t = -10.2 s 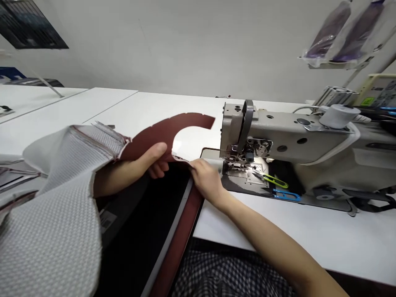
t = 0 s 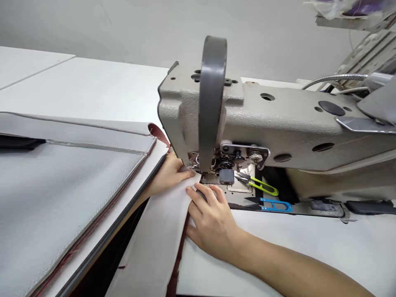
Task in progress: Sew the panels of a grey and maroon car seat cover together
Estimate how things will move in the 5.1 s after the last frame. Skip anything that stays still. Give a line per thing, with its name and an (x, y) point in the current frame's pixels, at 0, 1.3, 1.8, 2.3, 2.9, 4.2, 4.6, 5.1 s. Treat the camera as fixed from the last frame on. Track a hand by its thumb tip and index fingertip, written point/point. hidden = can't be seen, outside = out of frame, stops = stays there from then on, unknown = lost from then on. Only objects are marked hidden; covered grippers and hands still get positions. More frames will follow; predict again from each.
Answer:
grey and maroon car seat cover: (80, 202) (54, 217) (50, 230) (60, 226) (78, 219) outside outside (27, 235)
black fabric strap: hidden hidden hidden hidden hidden (192, 238) (178, 220) (197, 177)
right hand: (188, 219)/(189, 208) (198, 208)/(196, 211) (176, 278)/(175, 267) (188, 252)/(185, 247) (266, 171)/(260, 174) (194, 245)/(200, 253) (203, 227)/(198, 227) (203, 209)/(188, 203)

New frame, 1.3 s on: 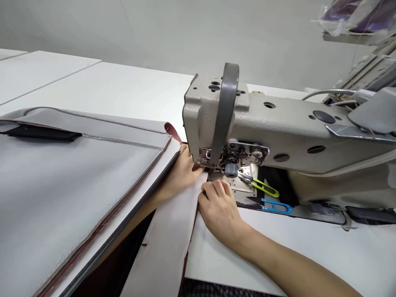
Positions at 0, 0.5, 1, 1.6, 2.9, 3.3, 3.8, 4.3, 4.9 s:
grey and maroon car seat cover: (87, 194) (83, 205) (91, 203) (105, 198) (41, 234) (41, 234) (71, 204) (80, 202) (63, 214)
black fabric strap: hidden hidden hidden hidden (197, 223) (185, 208) (203, 174) hidden hidden
right hand: (202, 202)/(200, 205) (180, 260)/(179, 252) (192, 240)/(188, 236) (268, 173)/(262, 176) (199, 228)/(203, 238) (207, 216)/(203, 216) (207, 203)/(193, 196) (207, 198)/(193, 198) (209, 198)/(206, 195)

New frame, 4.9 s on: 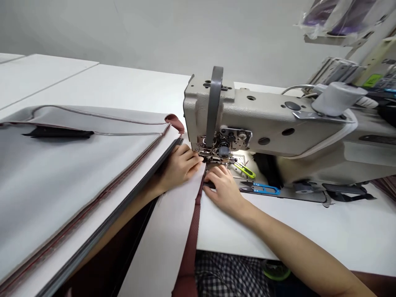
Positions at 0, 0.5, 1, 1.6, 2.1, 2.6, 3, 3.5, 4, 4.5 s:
grey and maroon car seat cover: (84, 190) (21, 228) (20, 240) (58, 197) (75, 181) (82, 170) (85, 161) (87, 154) (86, 156) (88, 145)
left hand: (198, 162)/(200, 162) (199, 200)/(196, 180) (181, 230)/(188, 209) (180, 211)/(195, 196) (188, 188)/(196, 185) (191, 185)/(199, 179) (190, 179)/(202, 177) (189, 174)/(198, 173) (188, 180)/(196, 181) (187, 185)/(196, 180)
right hand: (205, 183)/(203, 181) (195, 240)/(198, 223) (194, 259)/(191, 246) (177, 267)/(174, 247) (188, 230)/(185, 217) (189, 218)/(186, 207) (190, 211)/(186, 202) (199, 179)/(197, 179) (186, 243)/(179, 222) (192, 216)/(184, 208)

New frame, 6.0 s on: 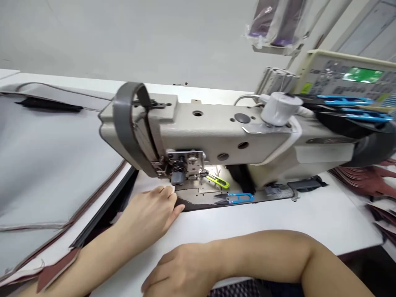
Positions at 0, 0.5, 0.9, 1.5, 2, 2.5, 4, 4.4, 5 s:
grey and maroon car seat cover: (49, 169) (28, 174) (28, 174) (28, 174) (28, 174) (28, 174) (18, 175) (23, 182) (37, 165)
black fabric strap: hidden (245, 176) (226, 183) (199, 244) outside outside (167, 193) (169, 192) (163, 186)
left hand: (180, 205)/(173, 207) (244, 182)/(248, 179) (224, 210)/(231, 206) (168, 251)/(174, 237) (163, 266)/(166, 249) (169, 288)/(177, 264) (162, 188)/(166, 193) (167, 188)/(167, 186) (168, 181)/(170, 177)
right hand: outside outside (251, 197)/(236, 186) (241, 193)/(228, 185) outside (173, 287)/outside (178, 220)/(170, 215) (177, 220)/(167, 216) (177, 210)/(168, 201)

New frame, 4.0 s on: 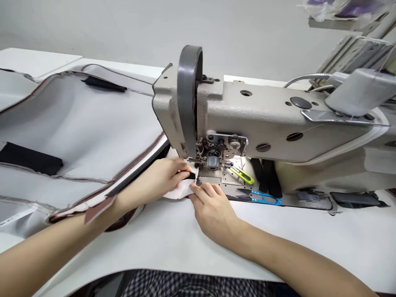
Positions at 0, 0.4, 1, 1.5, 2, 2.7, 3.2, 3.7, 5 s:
grey and maroon car seat cover: (77, 140) (81, 146) (90, 135) (86, 133) (93, 127) (92, 124) (92, 142) (11, 273) outside
black fabric strap: (191, 176) (192, 175) (188, 168) (184, 163) hidden hidden (179, 148) (179, 148) hidden
left hand: (188, 170)/(190, 175) (190, 171)/(191, 169) (192, 164)/(194, 161) (184, 180)/(191, 183) (187, 164)/(193, 168) (187, 170)/(192, 175) (95, 116)/(87, 118) (17, 274)/(47, 233) unknown
right hand: (198, 202)/(191, 196) (197, 203)/(189, 197) (197, 193)/(190, 184) (196, 191)/(190, 186) (196, 188)/(193, 174) (198, 187)/(193, 177) (201, 187)/(192, 179) (139, 262)/(135, 255) (95, 229)/(96, 231)

